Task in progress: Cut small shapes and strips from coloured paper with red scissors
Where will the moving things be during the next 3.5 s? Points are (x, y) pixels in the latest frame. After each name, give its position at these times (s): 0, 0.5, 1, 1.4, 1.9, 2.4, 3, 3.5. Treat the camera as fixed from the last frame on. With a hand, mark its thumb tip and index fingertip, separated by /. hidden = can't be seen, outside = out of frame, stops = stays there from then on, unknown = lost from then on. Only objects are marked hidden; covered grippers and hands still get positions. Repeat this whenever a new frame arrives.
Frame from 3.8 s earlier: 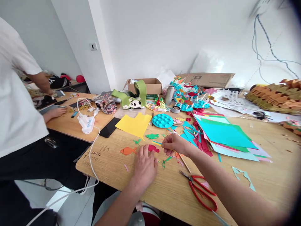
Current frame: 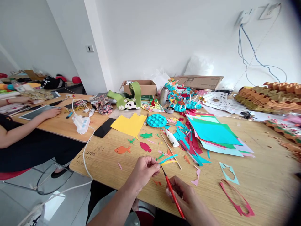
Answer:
red-handled scissors: (170, 188) (171, 189) (173, 190) (175, 193) (176, 194) (176, 194) (174, 202) (210, 193)
blue paper strip: (168, 159) (171, 159) (172, 162) (174, 164) (171, 165) (163, 176) stops
yellow paper strip: (169, 162) (171, 163) (173, 165) (175, 166) (172, 168) (173, 177) stops
left hand: (162, 165)/(158, 168) (164, 166)/(160, 169) (166, 168)/(162, 171) (167, 171)/(164, 172) (168, 172)/(165, 173) (161, 170)/(157, 173) (162, 170)/(160, 172) (161, 168)/(160, 171)
right hand: (165, 189)/(171, 197) (166, 188)/(172, 198) (168, 189)/(175, 200) (169, 191)/(178, 203) (170, 193)/(179, 205) (169, 193)/(178, 204) (172, 212)/(180, 210) (211, 194)/(213, 194)

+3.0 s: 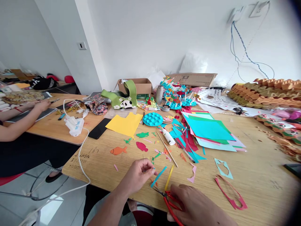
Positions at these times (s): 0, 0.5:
red-handled scissors: (170, 201) (206, 189)
right hand: (169, 213)/(177, 209) (206, 190)/(209, 190)

